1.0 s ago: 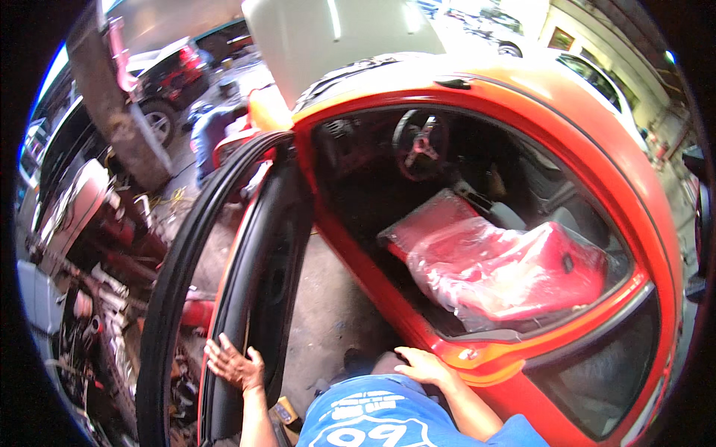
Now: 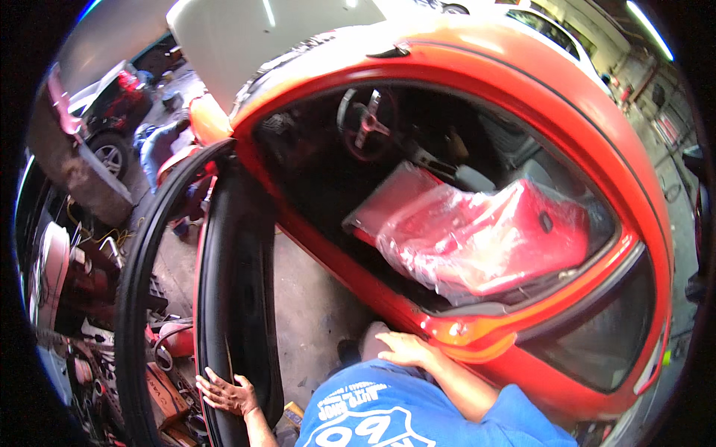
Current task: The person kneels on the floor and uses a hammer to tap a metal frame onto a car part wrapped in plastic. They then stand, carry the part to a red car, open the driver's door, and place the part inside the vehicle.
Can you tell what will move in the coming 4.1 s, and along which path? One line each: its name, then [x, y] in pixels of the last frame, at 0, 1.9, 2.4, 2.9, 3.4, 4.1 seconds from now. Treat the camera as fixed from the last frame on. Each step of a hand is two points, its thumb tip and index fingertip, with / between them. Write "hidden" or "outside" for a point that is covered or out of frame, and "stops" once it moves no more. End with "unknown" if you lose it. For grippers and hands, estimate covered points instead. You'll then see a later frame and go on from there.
red car door with black inner panel: [227, 296] [268, 217] stops
red car seat wrapped in plastic: [475, 240] [481, 226] [512, 210] [552, 216] [539, 224] [535, 222]
left hand: [232, 378]/[204, 370] [304, 274]/[301, 279] [369, 258]/[361, 257] [506, 288]/[517, 247] [490, 265]/[505, 238] [491, 239]/[510, 219]
right hand: [380, 356]/[379, 335] [546, 263]/[544, 270] [544, 260]/[549, 261] [535, 250]/[533, 252] [508, 227]/[515, 231] [519, 205]/[518, 222]

